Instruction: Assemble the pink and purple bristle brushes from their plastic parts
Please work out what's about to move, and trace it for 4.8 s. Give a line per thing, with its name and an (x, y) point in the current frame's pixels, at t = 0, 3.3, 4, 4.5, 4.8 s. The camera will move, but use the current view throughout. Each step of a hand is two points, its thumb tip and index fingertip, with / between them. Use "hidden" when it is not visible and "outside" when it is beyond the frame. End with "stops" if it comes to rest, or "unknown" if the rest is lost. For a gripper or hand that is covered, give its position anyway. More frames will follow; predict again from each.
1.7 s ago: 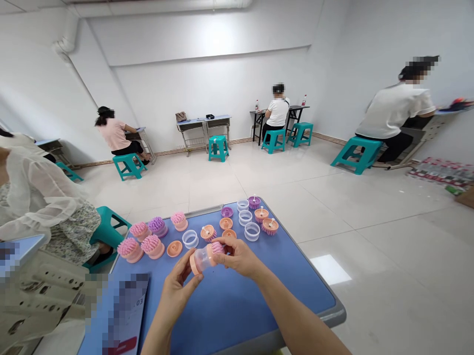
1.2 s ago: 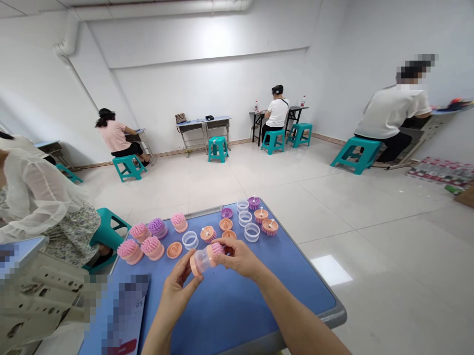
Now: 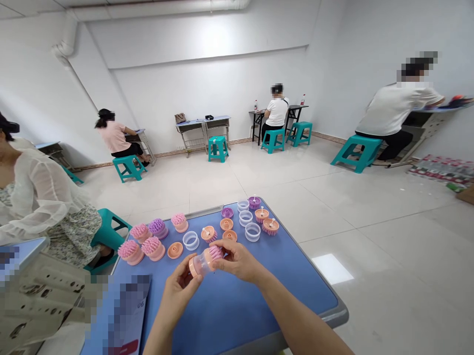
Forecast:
peach plastic cap: (194, 268) (196, 281) (198, 276) stops
left hand: (200, 272)/(198, 256) (208, 295)/(207, 276) (207, 286)/(204, 262) (206, 286)/(202, 257) (207, 286)/(203, 257)

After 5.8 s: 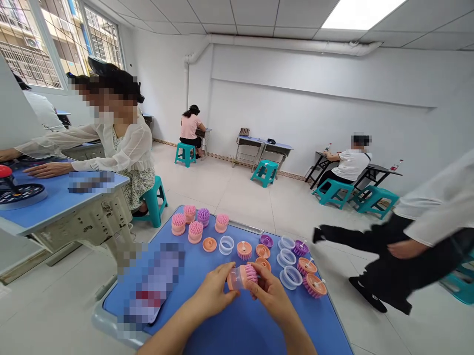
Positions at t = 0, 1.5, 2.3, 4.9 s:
left hand: (235, 294)/(237, 264) (243, 293)/(237, 252) (244, 299)/(238, 253) unknown
right hand: (245, 280)/(244, 265) (239, 289)/(243, 254) (243, 289)/(242, 256) (239, 253)/(244, 232)

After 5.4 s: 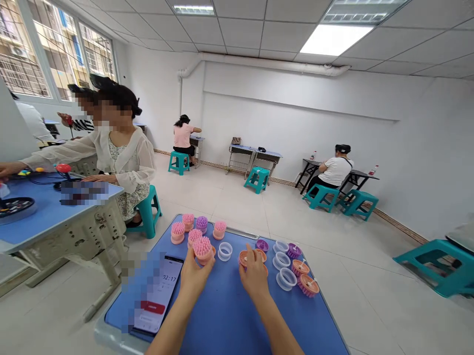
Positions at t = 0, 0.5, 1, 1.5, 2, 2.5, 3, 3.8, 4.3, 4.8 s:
pink bristle brush with clear body: (202, 248) (154, 237) (161, 239) stops
peach plastic cap: (204, 258) (156, 245) (161, 248) (164, 245) stops
pink bristle brush head: (244, 258) (249, 261) (249, 261) (246, 263) (239, 263) (238, 261) (241, 263) (255, 254) (251, 256) (250, 256)
clear plastic cylinder: (225, 251) (225, 251) (225, 251) (225, 251) (225, 251) (226, 249) (231, 250) (235, 246) (234, 249) (237, 252)
left hand: (211, 257)/(205, 246) (162, 245)/(157, 234) (169, 248)/(165, 234) (218, 268)/(217, 249) (228, 259)/(220, 244) (225, 256)/(222, 243) (230, 258)/(228, 247) (233, 245)/(232, 237) (231, 247)/(233, 239) (233, 251)/(234, 241)
right hand: (244, 262)/(244, 243) (246, 263)/(250, 249) (247, 264)/(250, 249) (243, 266)/(247, 248) (237, 271)/(248, 251) (234, 269)/(242, 251) (236, 268)/(239, 253) (252, 261)/(256, 245) (245, 264)/(249, 249) (247, 263)/(250, 246)

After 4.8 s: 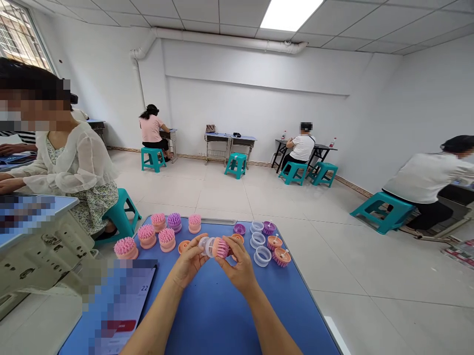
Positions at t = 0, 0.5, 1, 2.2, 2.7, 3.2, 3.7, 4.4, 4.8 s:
pink bristle brush head: (221, 248) (220, 249) (218, 251) (225, 258) (224, 257) (225, 260) (223, 256) (223, 264) (221, 258)
clear plastic cylinder: (208, 247) (207, 248) (206, 252) (213, 256) (211, 257) stops
left hand: (204, 247)/(206, 235) (209, 245)/(209, 240) (209, 241)/(209, 252) (214, 266)/(214, 249) (213, 268)/(214, 251) (217, 273)/(218, 253) (217, 267)/(216, 249) (218, 272)/(218, 253) (220, 270)/(217, 248)
right hand: (219, 256)/(220, 238) (218, 257)/(219, 240) (218, 261)/(216, 243) (222, 250)/(218, 250) (220, 256)/(219, 245) (226, 246)/(219, 263) (222, 254)/(218, 249) (220, 254)/(221, 268) (219, 258)/(218, 254)

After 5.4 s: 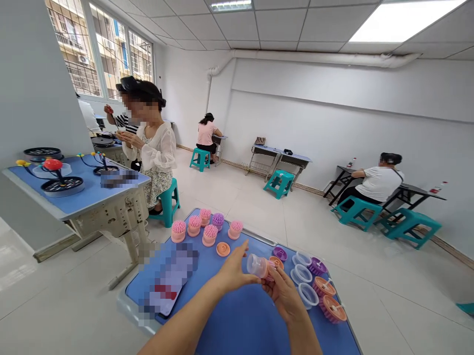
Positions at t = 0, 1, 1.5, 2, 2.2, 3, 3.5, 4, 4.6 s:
pink bristle brush head: (270, 270) (267, 268) (268, 267) (268, 268) (269, 268) (269, 268) (265, 267) (261, 268) (266, 275)
peach plastic cap: (223, 248) (227, 260) (243, 272) (245, 269) (244, 266) (244, 268) (243, 268) (241, 271) (243, 272)
left hand: (257, 283)/(250, 243) (227, 267)/(229, 268) (248, 282)/(246, 262) (252, 280)/(247, 256) (251, 277)/(247, 255) (251, 278)/(247, 256) (252, 278)/(248, 258) (247, 260)/(250, 268) (253, 277)/(251, 265)
right hand: (267, 264)/(263, 263) (268, 262)/(262, 262) (270, 262)/(262, 259) (268, 267)/(264, 257) (270, 268)/(266, 256) (268, 269)/(264, 256) (262, 268)/(261, 257) (253, 277)/(256, 253) (255, 285)/(258, 267)

